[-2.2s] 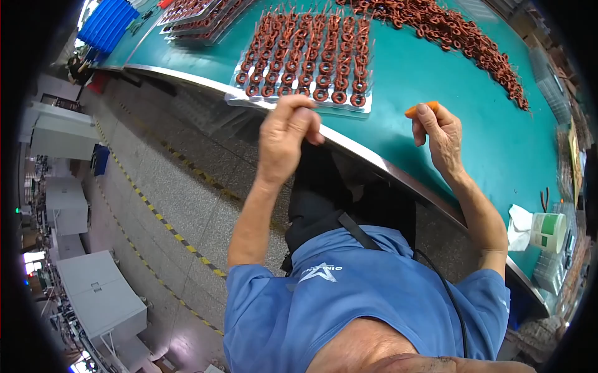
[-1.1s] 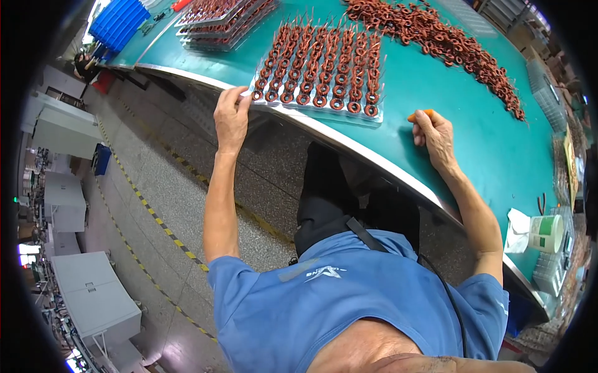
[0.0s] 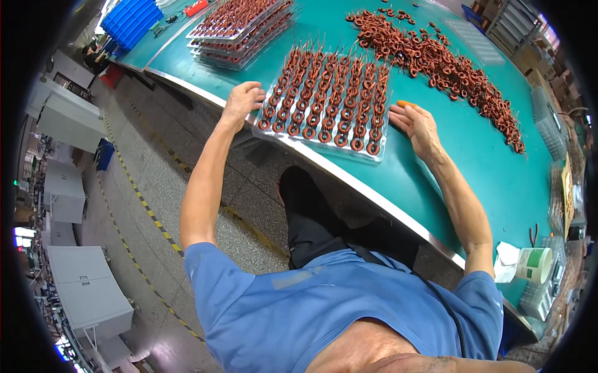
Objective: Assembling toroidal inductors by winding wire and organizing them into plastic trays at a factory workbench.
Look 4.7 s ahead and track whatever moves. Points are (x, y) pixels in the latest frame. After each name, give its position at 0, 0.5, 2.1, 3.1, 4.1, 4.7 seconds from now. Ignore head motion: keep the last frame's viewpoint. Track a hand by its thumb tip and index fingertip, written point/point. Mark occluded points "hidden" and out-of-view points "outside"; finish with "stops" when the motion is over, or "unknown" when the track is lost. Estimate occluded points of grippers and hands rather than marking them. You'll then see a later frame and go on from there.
clear plastic tray filled with copper coils: (326, 101) (329, 102) (242, 19) (252, 29) outside outside
stack of coil-filled plastic trays: (240, 30) (240, 30) (240, 30) (251, 34) (257, 7) (256, 9)
copper-wound toroidal coil: (264, 124) (264, 127) (187, 34) (193, 39) (214, 3) hidden
left hand: (257, 87)/(259, 84) (272, 89)/(282, 89) (206, 12)/(212, 12) (203, 56)/(207, 59) (223, 18)/(222, 24) (228, 14)/(228, 17)
right hand: (406, 104)/(397, 102) (392, 102)/(385, 102) (267, 1)/(277, 3) (314, 15)/(321, 15) outside outside

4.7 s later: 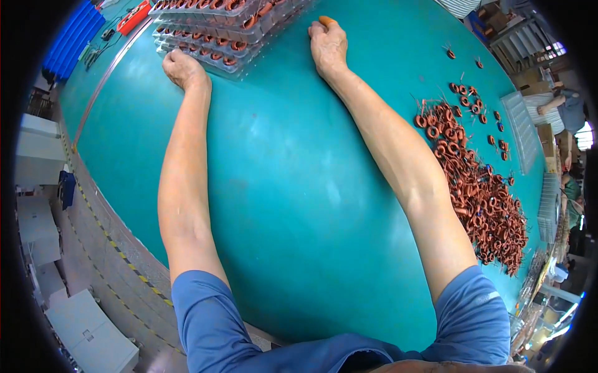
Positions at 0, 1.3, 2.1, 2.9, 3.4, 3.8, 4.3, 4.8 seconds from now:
empty clear plastic tray: hidden hidden hidden hidden (179, 291) (275, 342) (299, 335) (295, 337)
empty clear plastic tray: hidden hidden hidden hidden (197, 341) outside outside outside
left hand: (174, 50)/(176, 50) (268, 232)/(260, 212) (206, 283)/(203, 275) (203, 243)/(193, 234) (174, 334)/(173, 326) (258, 371)/(256, 365) outside/(298, 369) outside/(296, 372)
right hand: (314, 22)/(321, 16) (394, 317)/(395, 307) (432, 332)/(434, 328) (438, 334)/(439, 330) (434, 333)/(436, 331) outside (302, 372)/(300, 363) (306, 371)/(305, 362)

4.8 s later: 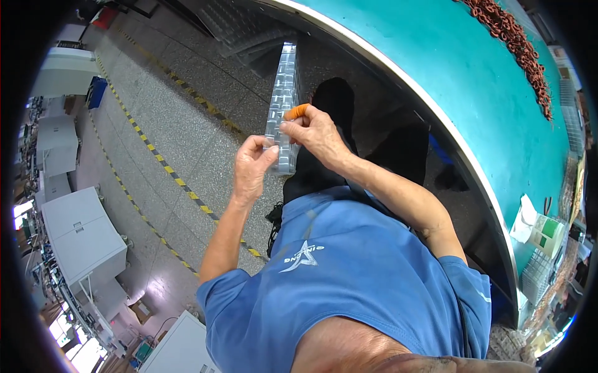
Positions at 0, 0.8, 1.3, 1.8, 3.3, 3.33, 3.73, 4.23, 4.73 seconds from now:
empty clear plastic tray: (286, 104) outside (380, 26) (388, 19) (400, 46) stops
empty clear plastic tray: (282, 104) outside outside outside stops
left hand: (273, 148)/(271, 143) (150, 25)/(142, 26) outside outside (353, 3)/outside outside outside outside outside
right hand: (285, 126)/(288, 119) (434, 28)/(420, 13) (459, 87)/(471, 70) (410, 97)/(422, 64) unknown

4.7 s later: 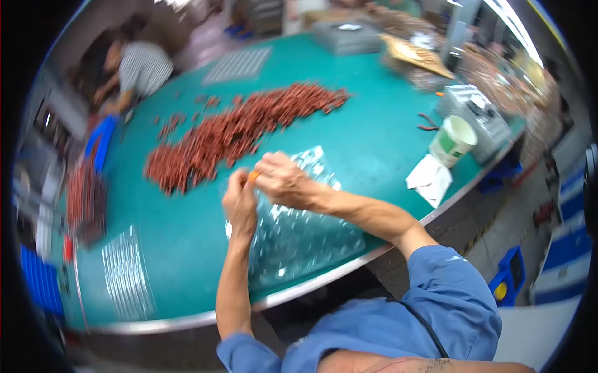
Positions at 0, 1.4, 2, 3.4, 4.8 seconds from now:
copper-wound toroidal coil: hidden (250, 170) (258, 171) (267, 176) (266, 177)
left hand: (253, 177)/(251, 171) (257, 170)/(257, 161) (252, 168)/(261, 165) (272, 190)/(263, 184) (261, 170)/(270, 170)
right hand: (264, 184)/(264, 181) (271, 145)/(271, 157) (270, 143)/(268, 147) (269, 172)/(274, 175) (260, 166)/(264, 167)

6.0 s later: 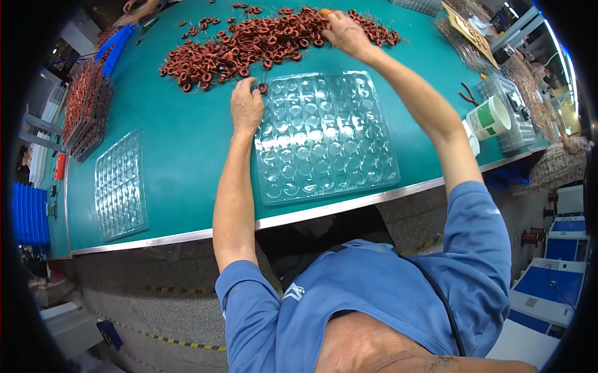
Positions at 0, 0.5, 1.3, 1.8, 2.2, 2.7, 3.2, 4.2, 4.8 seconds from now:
copper-wound toroidal coil: hidden hidden hidden hidden (306, 117) (300, 130) (308, 122) (287, 122) (290, 138)
left hand: (256, 89)/(254, 80) (251, 95)/(251, 89) (250, 60)/(255, 51) (275, 31)/(290, 29) (305, 110)/(317, 103) (314, 132)/(310, 113) (321, 124)/(317, 112) (293, 125)/(296, 123) (302, 132)/(300, 127)
right hand: (320, 33)/(321, 15) (336, 33)/(336, 24) (341, 18)/(340, 10) (306, 67)/(300, 28) (329, 90)/(315, 81) (326, 109)/(316, 110) (328, 104)/(324, 105) (320, 112)/(314, 111) (358, 69)/(344, 80)

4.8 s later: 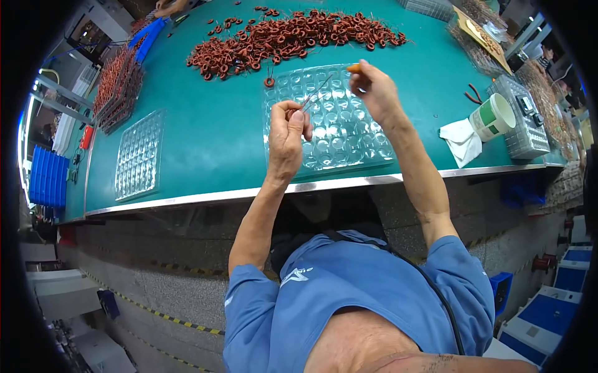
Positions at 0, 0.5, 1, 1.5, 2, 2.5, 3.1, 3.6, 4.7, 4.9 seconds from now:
copper-wound toroidal coil: (293, 115) (300, 116) (302, 134) (297, 142) (315, 132) (313, 122) (321, 127) (314, 139) (307, 129) (317, 124)
left hand: (303, 110)/(303, 107) (308, 118)/(304, 108) (300, 127)/(312, 128) (306, 138)/(311, 133) (317, 129)/(326, 128) (319, 122)/(316, 116) (324, 141)/(328, 123) (313, 150)/(318, 134) (310, 124)/(317, 123) (313, 119)/(323, 119)
right hand: (357, 65)/(345, 74) (331, 96)/(321, 109) (322, 107)/(323, 119) (325, 118)/(324, 128) (338, 112)/(331, 106) (329, 116)/(328, 119) (335, 114)/(334, 127) (321, 118)/(320, 132) (322, 122)/(324, 124) (335, 111)/(333, 100)

